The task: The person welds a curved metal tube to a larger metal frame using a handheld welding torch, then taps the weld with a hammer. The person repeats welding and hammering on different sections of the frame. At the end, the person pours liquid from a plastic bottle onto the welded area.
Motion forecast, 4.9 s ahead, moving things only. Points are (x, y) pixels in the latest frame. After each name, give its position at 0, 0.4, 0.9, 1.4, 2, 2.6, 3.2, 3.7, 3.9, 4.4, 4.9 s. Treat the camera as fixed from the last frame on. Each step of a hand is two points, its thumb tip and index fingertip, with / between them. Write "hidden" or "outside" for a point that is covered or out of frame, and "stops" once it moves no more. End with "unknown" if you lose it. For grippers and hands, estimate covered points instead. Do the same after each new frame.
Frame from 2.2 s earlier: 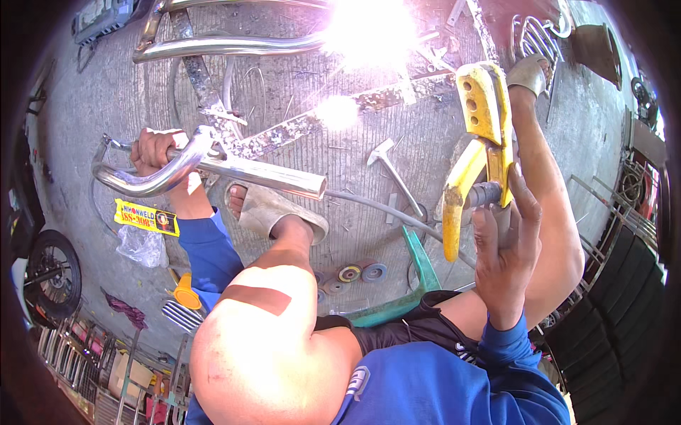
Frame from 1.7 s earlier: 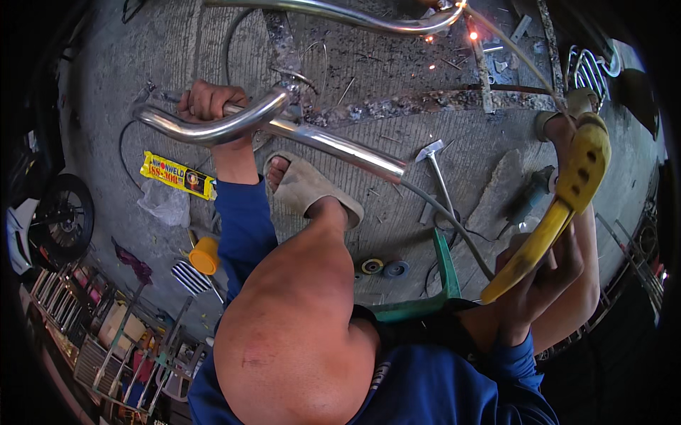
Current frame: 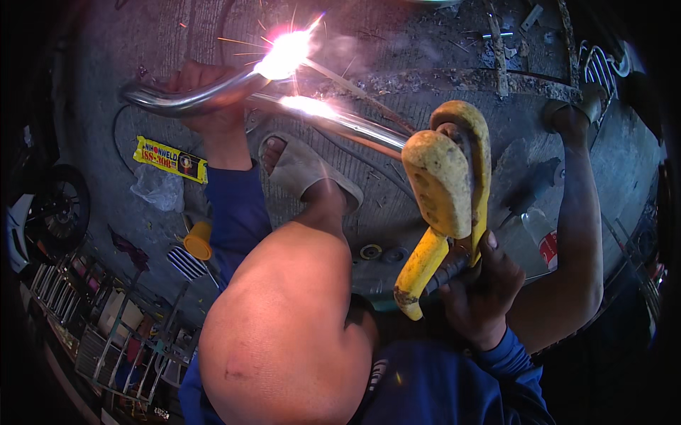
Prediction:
yellow welding electrode holder: (447, 207) (570, 230) (483, 232) (432, 65) stops
steel hammer: (444, 160) (444, 160) (444, 160) (442, 159) (440, 159) (472, 247) (412, 145) (390, 112) (353, 110) (346, 111) (335, 113)
left hand: (169, 81)/(180, 91) (171, 78)/(182, 94) (180, 73)/(192, 93) (177, 72)/(189, 91) (184, 70)/(187, 95) (176, 75)/(189, 99) (171, 85)/(185, 110) stops
right hand: (427, 280)/(488, 232) (517, 273)/(515, 235) (473, 246)/(489, 216) (429, 133)/(427, 106) (436, 188)/(447, 174) (456, 275)/(463, 249) (386, 224)/(409, 178) (384, 220)/(418, 162) (377, 210)/(405, 157) (353, 211)/(374, 167) (354, 211)/(374, 169)

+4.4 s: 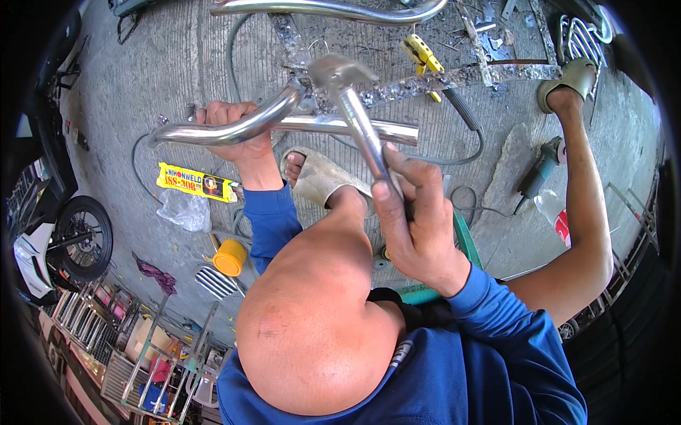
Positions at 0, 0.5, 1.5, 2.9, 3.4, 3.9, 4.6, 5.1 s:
chrome tube assembly with curved bar: (268, 121) (270, 122) (230, 118) hidden hidden hidden hidden hidden
steel hammer: (359, 119) (350, 122) (489, 151) (451, 189) stops
plastic Coca-Cola bottle: (557, 220) (557, 220) (557, 220) (588, 209) (641, 112) hidden hidden hidden
left hand: (197, 111)/(213, 132) (199, 111)/(214, 132) (131, 129)/(155, 147) unknown
right hand: (374, 201)/(387, 162) (376, 200)/(388, 164) (484, 218)/(498, 187) (580, 199)/(592, 207) unknown

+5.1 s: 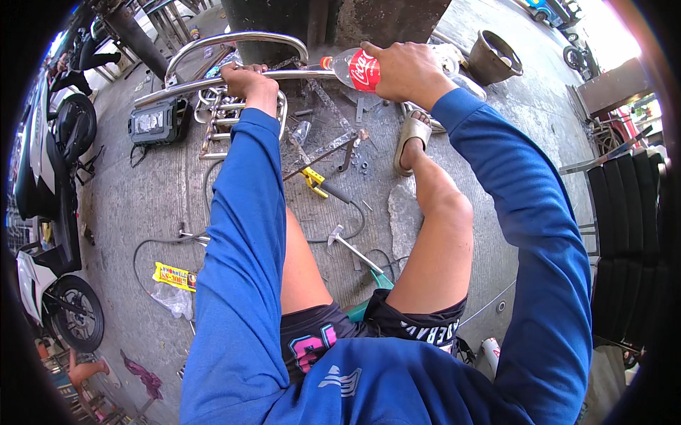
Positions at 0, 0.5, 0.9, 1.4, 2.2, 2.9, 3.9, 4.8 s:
chrome tube assembly with curved bar: (245, 74) (245, 77) (244, 76) (246, 75) (244, 72) (248, 74) (268, 81) (271, 78)
plastic Coca-Cola bottle: (383, 71) (382, 61) (383, 65) (387, 65) (389, 65) (386, 60) (392, 57) (397, 70)
left hand: (230, 65)/(239, 70) (229, 67)/(239, 73) (229, 68)/(239, 74) (228, 67)/(236, 76) (229, 62)/(234, 74) (251, 72)/(235, 82) (266, 83)/(252, 90) (268, 80)/(253, 84)
right hand: (385, 82)/(371, 47) (384, 71)/(370, 36) (384, 74)/(369, 39) (388, 71)/(371, 39) (392, 73)/(374, 38) (398, 78)/(380, 29) (392, 61)/(374, 29) (401, 72)/(381, 44)

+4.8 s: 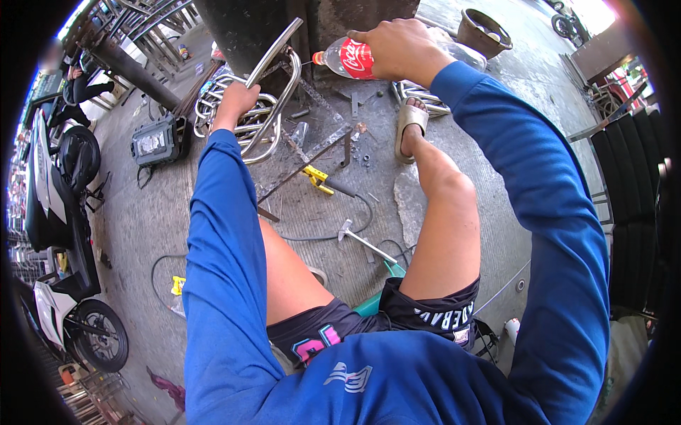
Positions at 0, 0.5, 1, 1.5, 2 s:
chrome tube assembly with curved bar: (261, 85) (263, 83) (269, 84) (252, 71) (208, 72)
plastic Coca-Cola bottle: (378, 58) (386, 58) (387, 54) (433, 60) (487, 219)
left hand: (257, 87)/(244, 93) (260, 85)/(249, 89) (267, 87)/(254, 93) (254, 72)/(242, 82) (211, 72)/(212, 87)
right hand: (379, 59)/(356, 36) (391, 59)/(368, 36) (392, 55)/(371, 31) (437, 87)/(459, 55) (478, 213)/(496, 215)

